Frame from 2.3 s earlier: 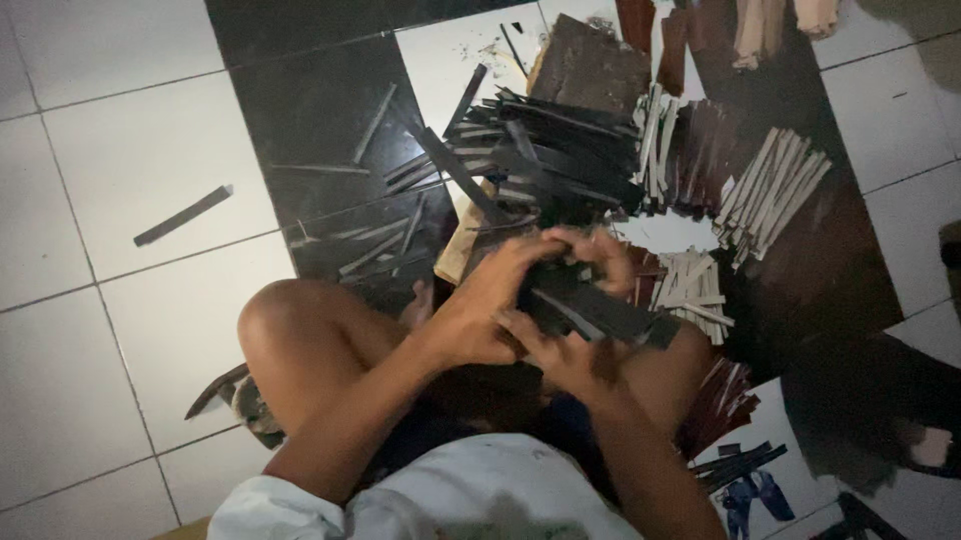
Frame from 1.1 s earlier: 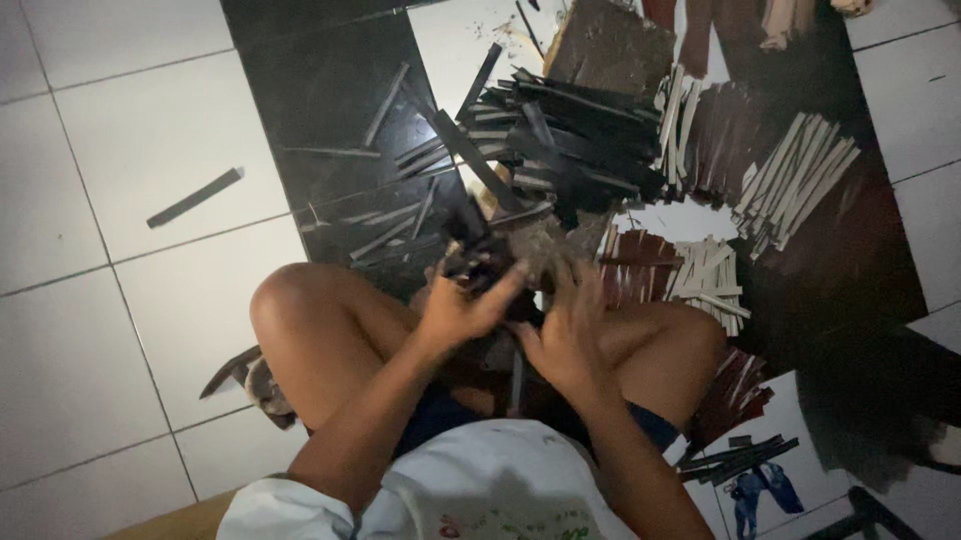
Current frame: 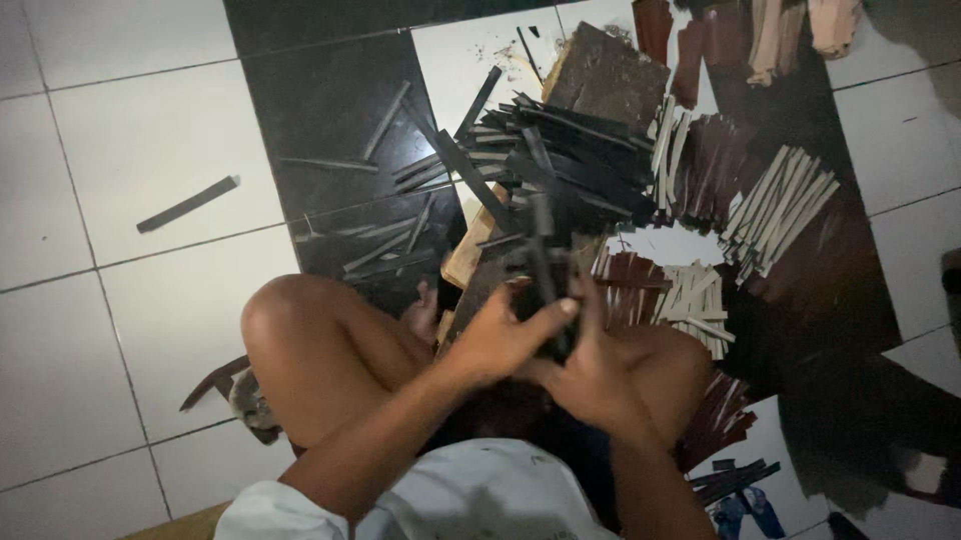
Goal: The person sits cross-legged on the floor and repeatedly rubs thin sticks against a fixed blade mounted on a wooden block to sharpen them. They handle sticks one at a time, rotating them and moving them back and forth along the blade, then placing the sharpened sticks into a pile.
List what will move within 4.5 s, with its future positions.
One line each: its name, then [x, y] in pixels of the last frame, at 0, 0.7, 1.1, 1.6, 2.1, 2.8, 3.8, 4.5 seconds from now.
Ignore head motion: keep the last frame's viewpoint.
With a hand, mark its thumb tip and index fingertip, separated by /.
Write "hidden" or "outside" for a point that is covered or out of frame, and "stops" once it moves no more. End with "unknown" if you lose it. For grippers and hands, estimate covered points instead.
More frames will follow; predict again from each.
bundle of black strips: [544, 278] [546, 171] [529, 177] [553, 164] [561, 158] [557, 140] [550, 168] [550, 168]
short black strip: hidden hidden hidden hidden hidden hidden [679, 322] [767, 470]
left hand: [576, 312]/[556, 277] [484, 106]/[474, 102] [472, 165]/[435, 135] [546, 183]/[536, 162] [561, 160]/[544, 153] [529, 141]/[523, 122] [531, 218]/[518, 186] [515, 237]/[519, 200]
right hand: [530, 356]/[569, 278] [556, 194]/[599, 124] [595, 166]/[601, 141] [591, 171]/[602, 142] [591, 157]/[605, 136] [602, 137]/[616, 124] [698, 300]/[691, 293] [755, 440]/[762, 437]

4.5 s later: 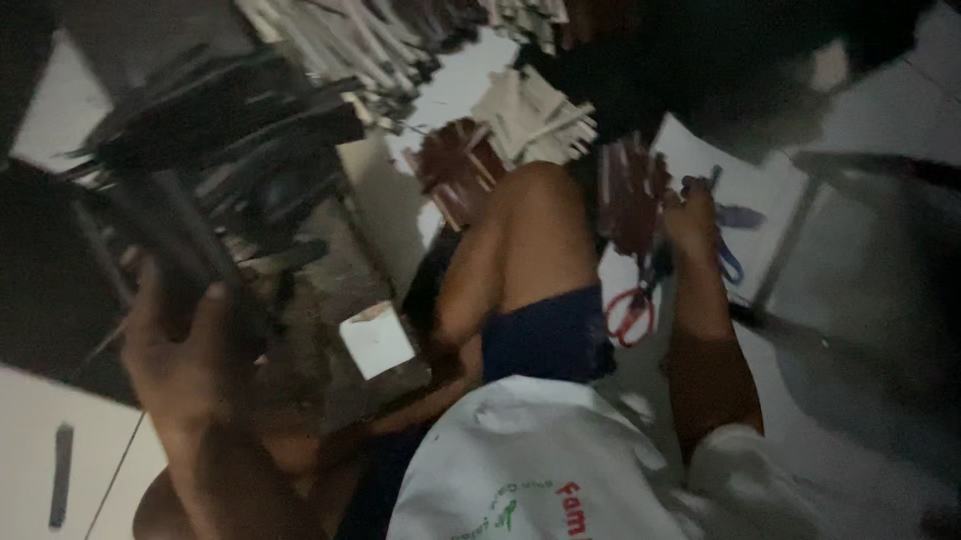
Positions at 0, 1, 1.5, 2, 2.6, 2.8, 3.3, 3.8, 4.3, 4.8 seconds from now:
black strip with grey stripe: hidden [184, 143] [130, 197] [340, 357] [333, 342] [318, 347] hidden hidden hidden hidden
reddish-brown strip: hidden hidden hidden hidden [358, 302] [314, 335] [321, 335] [336, 337] stops
left hand: [222, 287]/[194, 243] [163, 163]/[145, 136] [145, 210]/[15, 159] [321, 363]/[248, 353] [279, 370]/[249, 367] [282, 357]/[274, 343] [294, 345]/[285, 337] [292, 348]/[277, 339] [304, 359]/[305, 347] [403, 385]/[329, 342]
right hand: [667, 173]/[674, 162] [495, 209]/[493, 190] [472, 185]/[467, 165] [405, 154]/[403, 145] [379, 300]/[375, 286] [330, 327]/[333, 320] [334, 328]/[342, 319] [365, 325]/[375, 310] [375, 326]/[386, 314] [383, 325]/[396, 308]

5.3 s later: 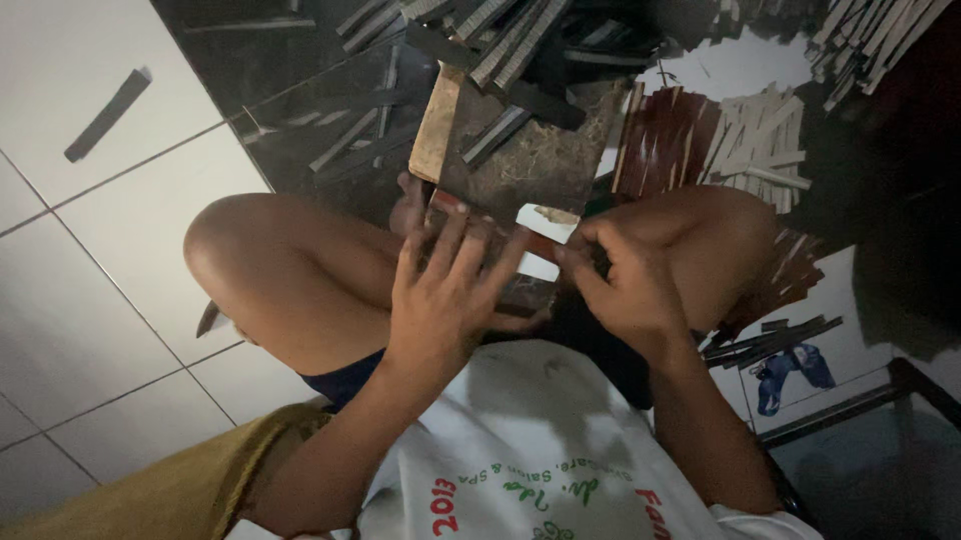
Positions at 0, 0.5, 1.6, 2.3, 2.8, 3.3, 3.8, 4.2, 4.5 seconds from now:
reddish-brown strip: [503, 228] [505, 233] [491, 220] [688, 272] [808, 347] hidden hidden hidden hidden
black strip with grey stripe: hidden hidden hidden hidden outside [524, 192] [521, 243] [505, 249] [477, 248]
reddish-brown strip: hidden hidden hidden hidden hidden hidden hidden [678, 115] [484, 238]
left hand: [533, 316]/[520, 234] [511, 291]/[532, 241] [434, 243]/[448, 200] [460, 47]/outside [430, 66]/[426, 28] [460, 228]/[452, 186] [456, 266]/[464, 229] [433, 249]/[421, 207] [442, 238]/[429, 201]
right hand: [561, 251]/[571, 244] [594, 246]/[588, 244] [544, 238]/[567, 250] [715, 298]/[710, 290] [766, 336]/[789, 340] [675, 112]/[694, 109] [700, 118]/[718, 108] [692, 129]/[691, 117] [517, 239]/[520, 227]

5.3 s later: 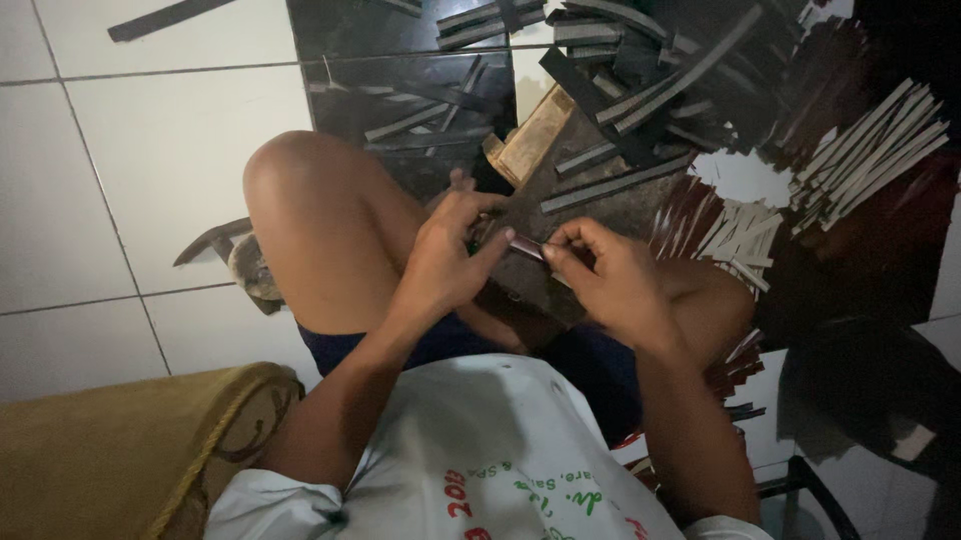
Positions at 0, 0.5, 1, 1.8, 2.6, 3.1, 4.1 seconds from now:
reddish-brown strip: [529, 247] [552, 259] [550, 263] [548, 264] [538, 263] [570, 249] [610, 341]
left hand: [511, 234]/[501, 203] [505, 263]/[527, 240] [527, 304]/[545, 257] [556, 317]/[577, 274] [566, 320]/[594, 279] [592, 315]/[579, 285] [612, 275]/[610, 259]
right hand: [547, 253]/[551, 246] [585, 271]/[600, 265] [582, 273]/[598, 264] [608, 284]/[611, 276] [589, 284]/[587, 290] [628, 311]/[617, 296] [621, 392]/[624, 380]

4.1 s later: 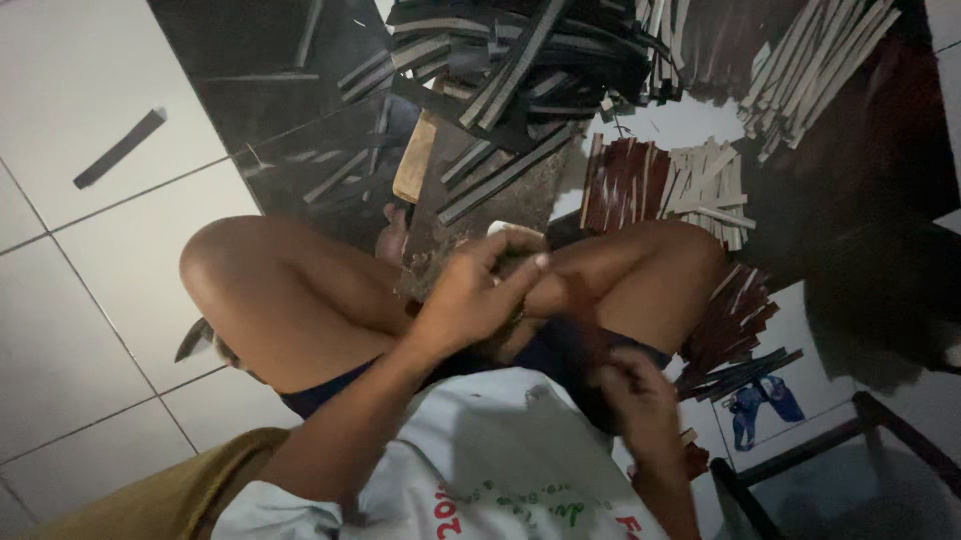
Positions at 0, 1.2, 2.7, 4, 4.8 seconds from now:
reddish-brown strip: hidden hidden [460, 245] [473, 264] [478, 267]
left hand: [532, 260]/[530, 245] [476, 291]/[468, 248] [438, 213]/[422, 205] [449, 274]/[450, 240] [483, 315]/[471, 258]
right hand: [609, 370]/[611, 358] [586, 144]/[592, 136] [478, 243]/[484, 240] [494, 277]/[514, 280] [528, 307]/[542, 307]

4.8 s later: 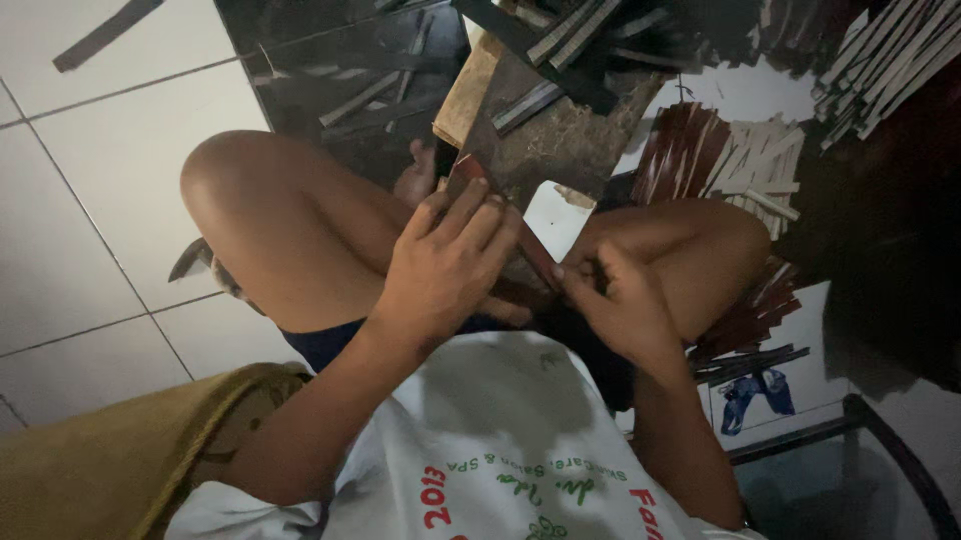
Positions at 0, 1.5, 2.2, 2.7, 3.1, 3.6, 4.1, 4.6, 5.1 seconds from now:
reddish-brown strip: [514, 225] [512, 228] [527, 245] [590, 277] [572, 305] [743, 368] hidden hidden hidden
black strip with grey stripe: hidden hidden hidden hidden hidden hidden [490, 190] [525, 220] [530, 226]
left hand: [514, 278]/[512, 215] [496, 266]/[520, 242] [523, 244]/[526, 243] [590, 290]/[585, 286] [563, 213]/[559, 213] [566, 76]/[545, 16] [507, 198]/[512, 168] [468, 193]/[457, 152] [477, 188]/[472, 165]
right hand: [559, 275]/[574, 277] [549, 267]/[563, 267] [560, 327]/[554, 321] [590, 314]/[586, 304] [585, 341]/[583, 336] [757, 367]/[764, 375] [733, 143]/[744, 139] [722, 110]/[747, 99] [656, 199]/[641, 169]

